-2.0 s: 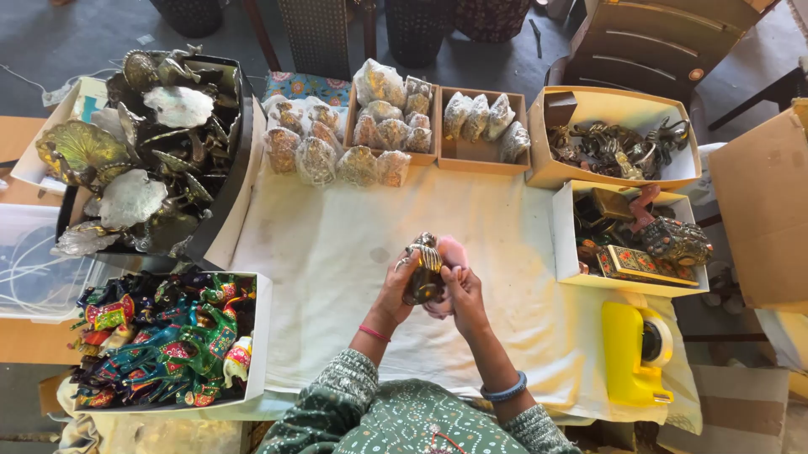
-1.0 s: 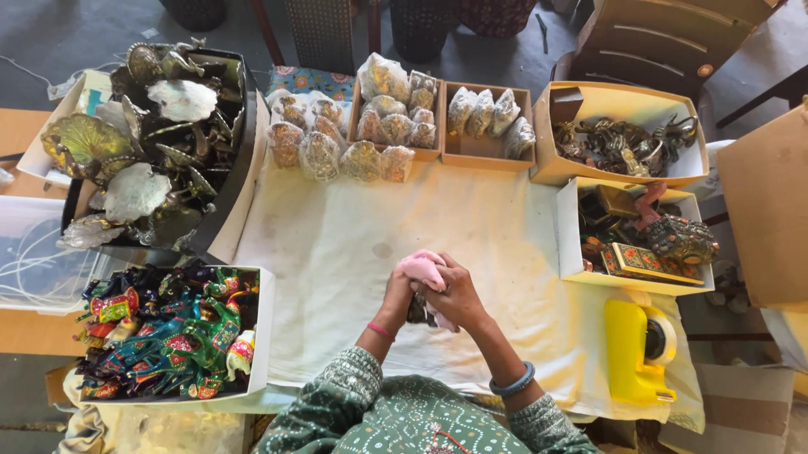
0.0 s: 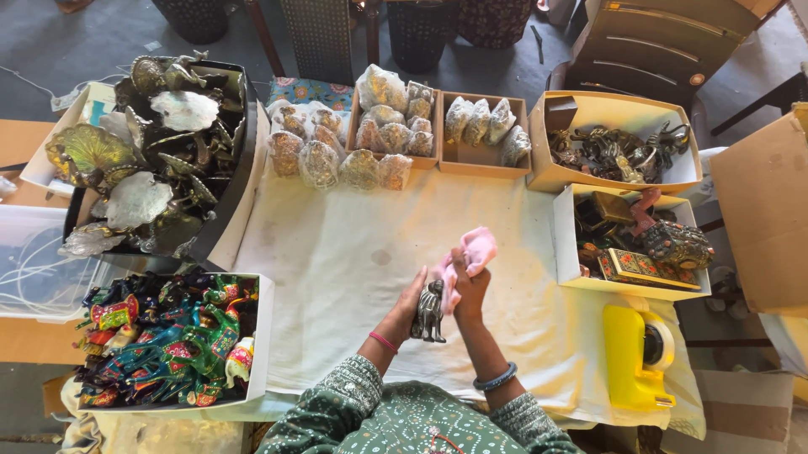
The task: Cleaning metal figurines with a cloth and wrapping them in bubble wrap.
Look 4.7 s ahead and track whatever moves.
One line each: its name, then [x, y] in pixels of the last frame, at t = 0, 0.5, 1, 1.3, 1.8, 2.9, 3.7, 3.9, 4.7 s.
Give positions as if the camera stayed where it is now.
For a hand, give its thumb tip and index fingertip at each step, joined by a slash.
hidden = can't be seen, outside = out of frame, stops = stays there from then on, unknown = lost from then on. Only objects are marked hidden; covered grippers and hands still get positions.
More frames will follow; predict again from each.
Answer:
metal lion figurine: [428, 311] [407, 289] [424, 309] [415, 290] [404, 283] [411, 309] [419, 297] [415, 295] [423, 306]
pink cloth: [468, 259] [446, 289] [471, 278] [449, 280] [429, 274] [421, 266] [455, 277] [443, 283] [446, 267]
left hand: [425, 265]/[453, 281] [388, 255]/[426, 266] [431, 270]/[441, 278] [418, 259]/[436, 263] [398, 255]/[419, 261] [400, 262]/[431, 267] [433, 273]/[432, 290] [425, 271]/[421, 290] [406, 263]/[431, 287]
right hand: [455, 252]/[452, 259] [414, 303]/[427, 278] [449, 287]/[447, 280] [432, 285]/[425, 279] [420, 286]/[417, 278] [413, 270]/[421, 265] [440, 280]/[443, 286] [438, 296]/[442, 286] [433, 282]/[428, 279]

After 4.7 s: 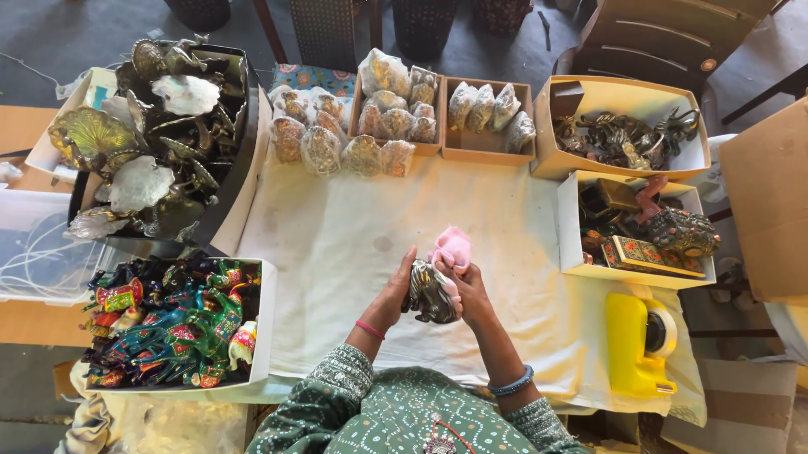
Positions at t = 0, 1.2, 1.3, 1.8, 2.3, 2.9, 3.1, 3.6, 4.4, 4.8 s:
metal lion figurine: [428, 291] [419, 282] [423, 282] [418, 285] [413, 292] [413, 258] [413, 262] [425, 274] [419, 274] [429, 283]
pink cloth: [452, 253] [457, 285] [459, 282] [448, 290] [415, 264] [417, 288] [455, 290] [475, 262] [454, 264] [464, 279]
left hand: [412, 248]/[437, 273] [397, 246]/[412, 279] [403, 247]/[423, 275] [424, 262]/[415, 271] [413, 263]/[418, 263] [398, 255]/[403, 255] [389, 253]/[397, 255] [400, 253]/[429, 266] [399, 257]/[425, 266] [410, 264]/[427, 278]
right hand: [439, 268]/[434, 265] [438, 293]/[440, 294] [439, 291]/[442, 288] [435, 305]/[440, 309] [423, 277]/[425, 249] [434, 298]/[424, 270] [452, 297]/[454, 273] [464, 256]/[456, 261] [434, 273]/[447, 250] [446, 283]/[453, 268]

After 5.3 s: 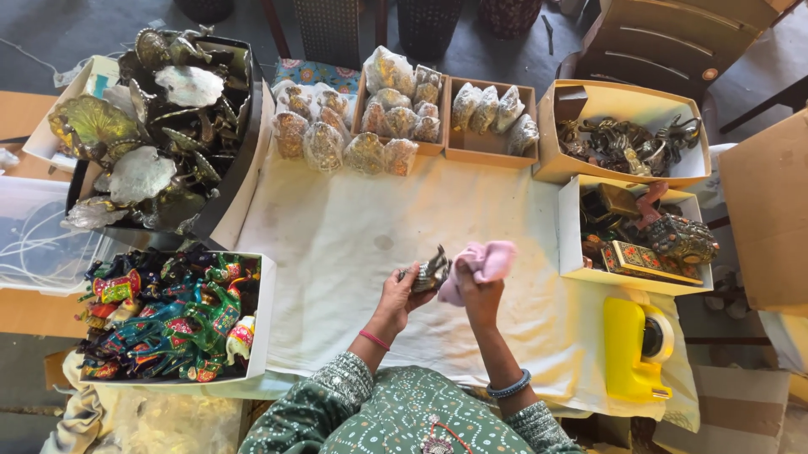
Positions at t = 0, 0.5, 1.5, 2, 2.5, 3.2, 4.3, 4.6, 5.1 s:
metal lion figurine: [428, 272] [422, 273] [408, 278] [408, 273] [409, 280] [411, 277] [405, 250] [409, 242] [415, 244]
pink cloth: [481, 265] [444, 273] [420, 270] [423, 270] [419, 267] [412, 259] [411, 226] [426, 242] [419, 226]
left hand: [415, 264]/[418, 269] [423, 271]/[423, 269] [418, 278]/[406, 264] [419, 277]/[404, 266] [423, 278]/[407, 268] [421, 280]/[410, 261] [408, 255]/[399, 249] [413, 251]/[400, 242] [419, 248]/[411, 241]
right hand: [460, 264]/[465, 266] [438, 282]/[445, 262] [437, 276]/[428, 257] [441, 267]/[434, 252] [437, 268]/[428, 255] [423, 269]/[413, 252] [414, 231]/[412, 223] [429, 251]/[428, 238] [422, 233]/[428, 216]

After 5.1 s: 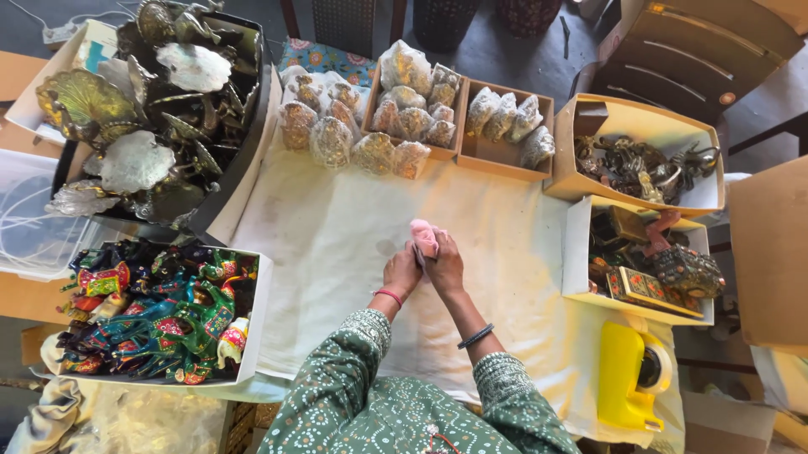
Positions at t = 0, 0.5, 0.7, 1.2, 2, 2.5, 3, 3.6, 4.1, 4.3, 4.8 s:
metal lion figurine: [417, 252] [419, 251] [419, 251] [421, 250] [404, 251] [411, 255] [406, 266] [400, 272] [408, 274] [421, 265] [438, 279]
pink cloth: [424, 237] [421, 224] [427, 237] [438, 259] [428, 246] [446, 281] [418, 255] [408, 248] [415, 258] [441, 252] [474, 269]
left hand: [420, 257]/[412, 249] [418, 260]/[413, 249] [420, 261]/[414, 252] [423, 262]/[409, 249] [408, 261]/[397, 250] [415, 264]/[403, 254] [412, 267]/[410, 257] [403, 279]/[402, 268] [411, 280]/[408, 264] [426, 280]/[423, 259] [429, 286]/[429, 271]
right hand: [426, 245]/[434, 227] [419, 230]/[431, 228] [422, 231]/[431, 228] [432, 265]/[437, 269] [422, 248]/[425, 242] [443, 279]/[448, 270] [422, 259]/[422, 238] [413, 255]/[415, 230] [417, 263]/[422, 244] [440, 255]/[445, 234] [453, 271]/[459, 260]

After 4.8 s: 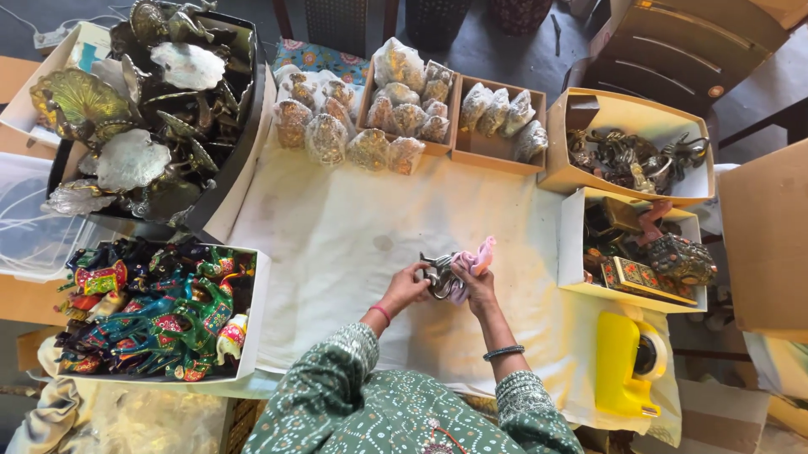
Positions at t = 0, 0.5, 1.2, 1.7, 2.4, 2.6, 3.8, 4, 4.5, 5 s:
metal lion figurine: [439, 275] [433, 270] [433, 266] [431, 258] [430, 259] [430, 269] [429, 270] [429, 269] [426, 269] [405, 285]
pink cloth: [475, 264] [469, 240] [434, 299] [416, 277] [416, 276] [456, 245] [448, 269] [451, 281] [450, 260] [425, 268]
left hand: [430, 282]/[430, 268] [423, 289]/[417, 257] [421, 290]/[417, 259] [418, 285]/[417, 260] [419, 288]/[416, 263] [422, 291]/[413, 259] [421, 292]/[416, 259] [421, 292]/[415, 258] [420, 290]/[411, 257] [404, 249]/[419, 263]
right hand: [453, 266]/[459, 256] [462, 238]/[470, 227] [448, 300]/[441, 278] [431, 280]/[424, 269] [430, 284]/[428, 270] [441, 252]/[457, 248] [449, 284]/[459, 273] [446, 292]/[451, 287] [440, 271]/[448, 265] [417, 275]/[418, 270]

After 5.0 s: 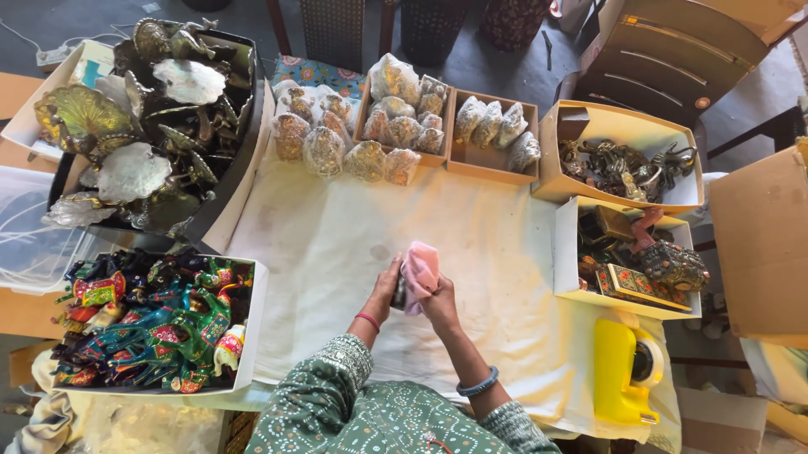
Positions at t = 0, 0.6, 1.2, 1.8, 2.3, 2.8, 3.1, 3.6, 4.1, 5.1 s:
metal lion figurine: [400, 290] [401, 270] [405, 264] [415, 274] [413, 266] [420, 271] [412, 271] [409, 282] [408, 294] [413, 283]
pink cloth: [419, 272] [404, 317] [421, 299] [463, 288] [458, 288] [420, 293] [409, 306] [428, 264] [425, 278] [421, 293]
left hand: [398, 254]/[414, 268] [388, 246]/[413, 258] [390, 243]/[410, 262] [402, 251]/[410, 262] [402, 255]/[408, 255] [419, 269]/[417, 259] [389, 254]/[410, 257] [388, 261]/[416, 264] [405, 268]/[411, 280] [393, 266]/[403, 277]
right hand: [412, 280]/[413, 274] [410, 303]/[405, 287] [429, 279]/[420, 276] [453, 286]/[443, 284] [435, 292]/[446, 285] [423, 304]/[440, 271] [416, 315]/[415, 288] [440, 274]/[443, 257] [434, 283]/[430, 265] [431, 303]/[428, 295]

